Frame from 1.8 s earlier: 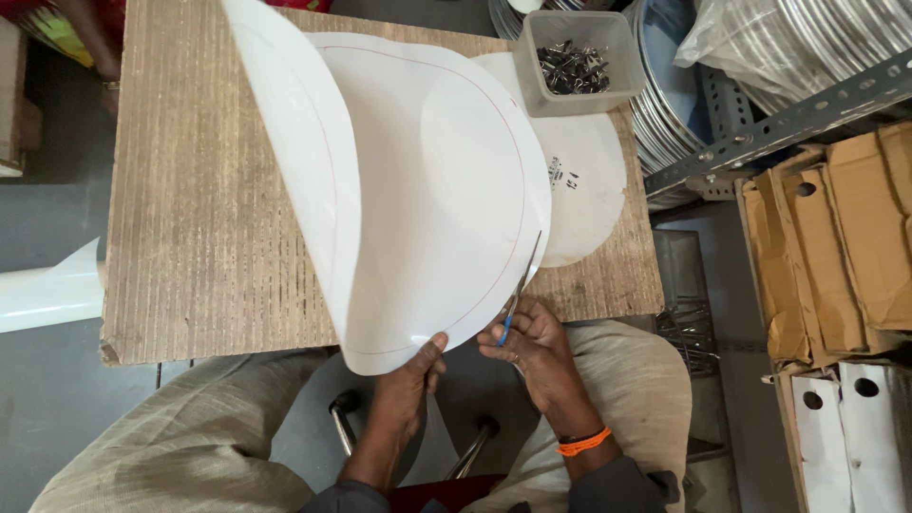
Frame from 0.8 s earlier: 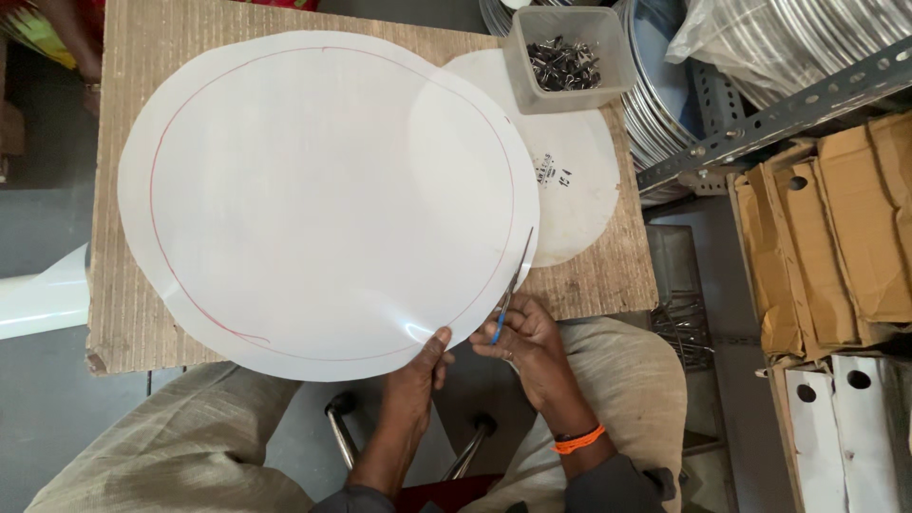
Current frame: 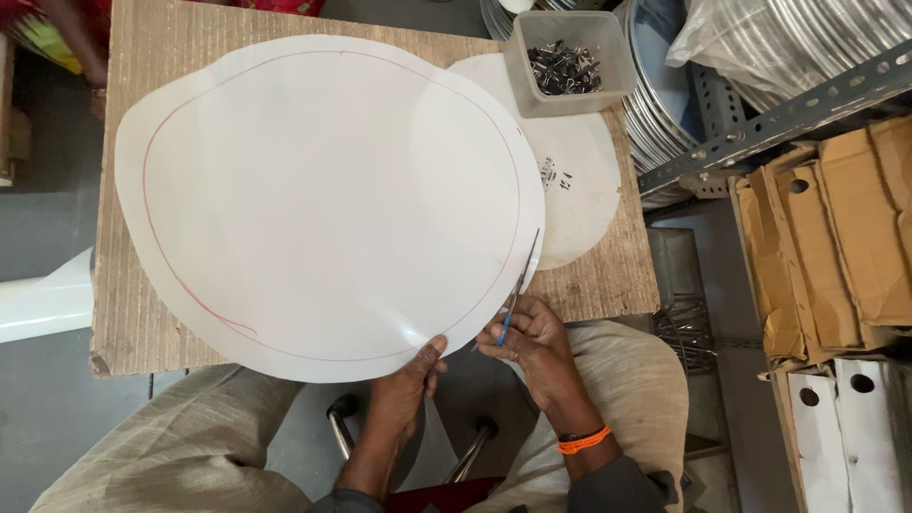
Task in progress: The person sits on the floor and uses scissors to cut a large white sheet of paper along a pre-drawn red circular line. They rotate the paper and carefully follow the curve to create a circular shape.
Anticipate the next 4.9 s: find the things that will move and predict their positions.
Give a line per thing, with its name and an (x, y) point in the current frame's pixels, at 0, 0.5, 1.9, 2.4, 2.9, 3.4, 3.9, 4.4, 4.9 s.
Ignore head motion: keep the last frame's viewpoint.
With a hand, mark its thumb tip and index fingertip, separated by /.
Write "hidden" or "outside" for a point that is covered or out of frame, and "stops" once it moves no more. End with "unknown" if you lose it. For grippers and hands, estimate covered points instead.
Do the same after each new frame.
large white sheet with red circle: (332, 207) (346, 197) (349, 197) (354, 194) (354, 188) (354, 191) (352, 193) (359, 194) (362, 188)
left hand: (443, 337)/(436, 341) (430, 336)/(424, 339) (435, 340)/(428, 344) (424, 334)/(420, 337) (442, 338)/(438, 341) (436, 331)/(435, 332) (452, 335)/(450, 343) (447, 341)/(443, 349) (451, 328)/(450, 329)
right hand: (496, 323)/(500, 305) (498, 321)/(503, 304) (505, 319)/(509, 299) (505, 316)/(508, 300) (508, 314)/(512, 299) (507, 322)/(511, 305) (509, 317)/(511, 300) (516, 314)/(518, 296) (508, 322)/(515, 308)

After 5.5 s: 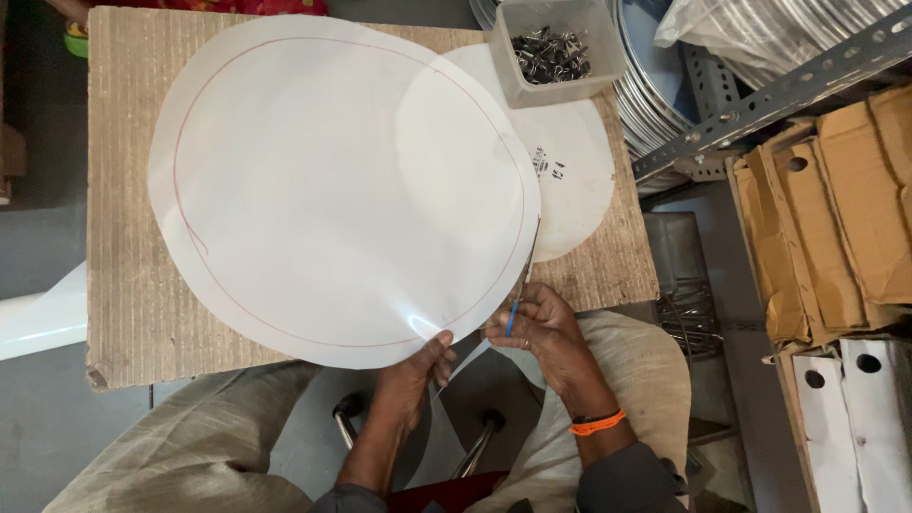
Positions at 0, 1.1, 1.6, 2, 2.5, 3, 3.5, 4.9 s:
left hand: (448, 333)/(445, 336) (452, 331)/(450, 338) (444, 336)/(440, 342) (438, 343)/(435, 350) (425, 347)/(422, 357) (445, 333)/(445, 337) (440, 340)/(435, 346) (430, 347)/(422, 355)

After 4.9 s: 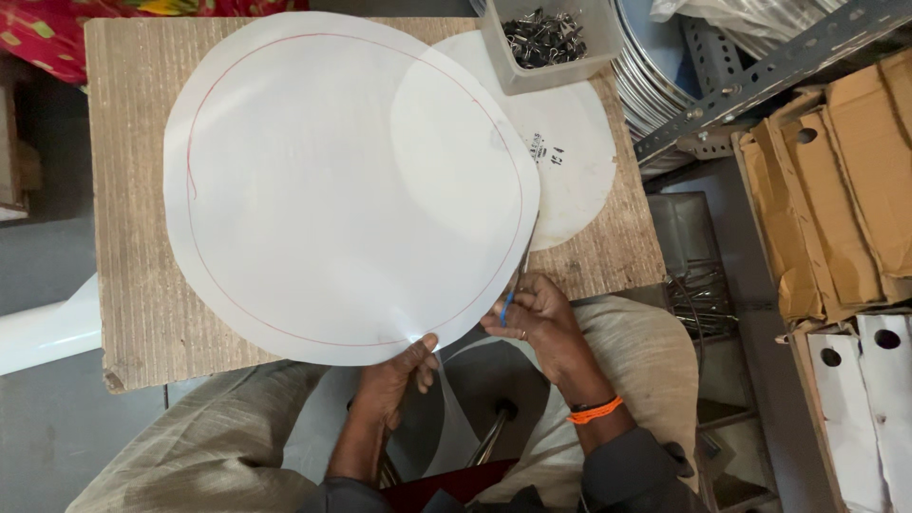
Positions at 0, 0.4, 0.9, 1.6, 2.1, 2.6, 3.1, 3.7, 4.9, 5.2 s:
large white sheet with red circle: (352, 188) (353, 189) (351, 191) (348, 181) (348, 185) (353, 182) (351, 178) (352, 181) (367, 181) (366, 176)
left hand: (434, 337)/(428, 346) (430, 340)/(423, 348) (413, 347)/(407, 355) (442, 328)/(441, 336) (436, 331)/(434, 340) (430, 329)/(428, 335) (453, 325)/(450, 333) (448, 326)/(445, 338) (433, 337)/(429, 345) (462, 324)/(458, 326)

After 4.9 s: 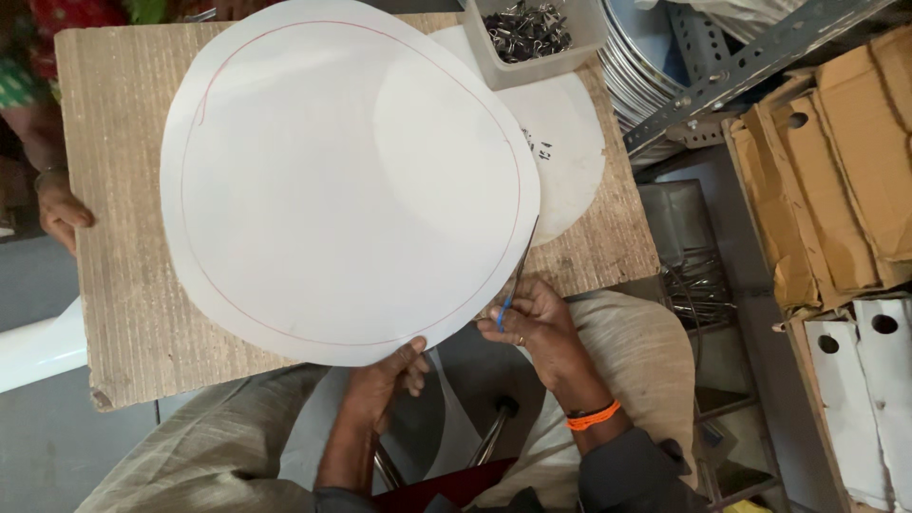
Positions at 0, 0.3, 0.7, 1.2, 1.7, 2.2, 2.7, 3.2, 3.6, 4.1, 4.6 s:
left hand: (423, 338)/(420, 346) (452, 324)/(449, 326) (446, 333)/(441, 339) (440, 334)/(437, 347) (428, 342)/(424, 351) (425, 325)/(427, 330) (437, 327)/(432, 334) (427, 326)/(421, 334) (421, 333)/(415, 344) (400, 336)/(394, 340) (436, 318)/(433, 329)

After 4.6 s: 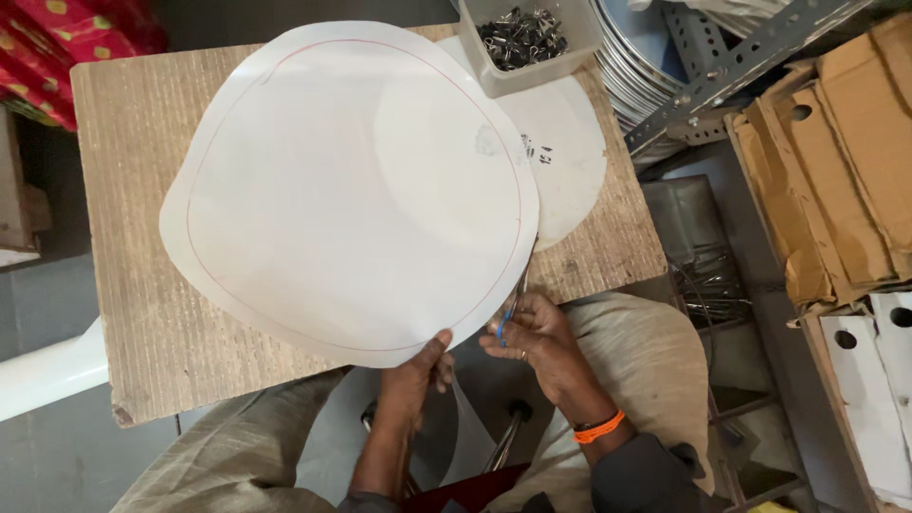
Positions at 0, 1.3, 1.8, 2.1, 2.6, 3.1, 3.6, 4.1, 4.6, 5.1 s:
large white sheet with red circle: (353, 195) (355, 200) (351, 199) (352, 201) (334, 188) (355, 200) (352, 196) (344, 188) (374, 170) (333, 192)
blue-handled scissors: (514, 296) (518, 294) (512, 298) (512, 297) (564, 267) (583, 276) (595, 224) (518, 118) (518, 144) (528, 145)
left hand: (447, 333)/(444, 344) (426, 346)/(420, 353) (451, 340)/(450, 350) (447, 346)/(446, 358) (369, 333)/(367, 353) (305, 330)/(316, 332) (202, 277)/(165, 275) (171, 274)/(115, 267) (184, 256)/(115, 219) (230, 273)/(193, 223)
right hand: (499, 321)/(505, 309) (504, 317)/(507, 309) (499, 320)/(501, 309) (498, 319)/(501, 308) (540, 293)/(549, 280) (561, 300)/(565, 278) (586, 188)/(588, 197) (478, 136)/(488, 143) (480, 165)/(490, 173) (492, 168)/(502, 176)

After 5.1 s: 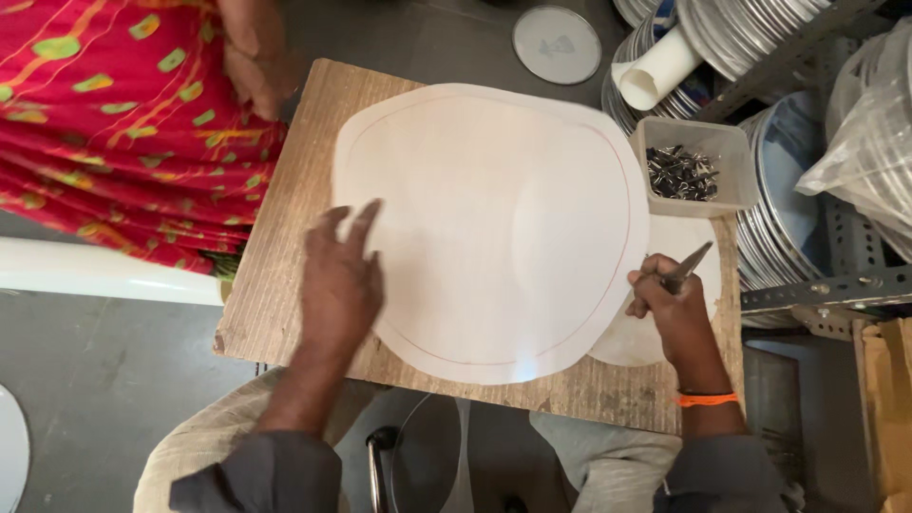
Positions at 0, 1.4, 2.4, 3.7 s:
large white sheet with red circle: (492, 232) (454, 222) (477, 229) (464, 235)
blue-handled scissors: (678, 274) (632, 259) (637, 263) (627, 263)
left hand: (373, 258)/(372, 204) (323, 236)/(307, 178) (323, 262)/(309, 198) (324, 254)/(300, 195)
right hand: (632, 277)/(638, 287) (610, 282)/(620, 245) (620, 287)/(630, 256) (613, 288)/(623, 252)

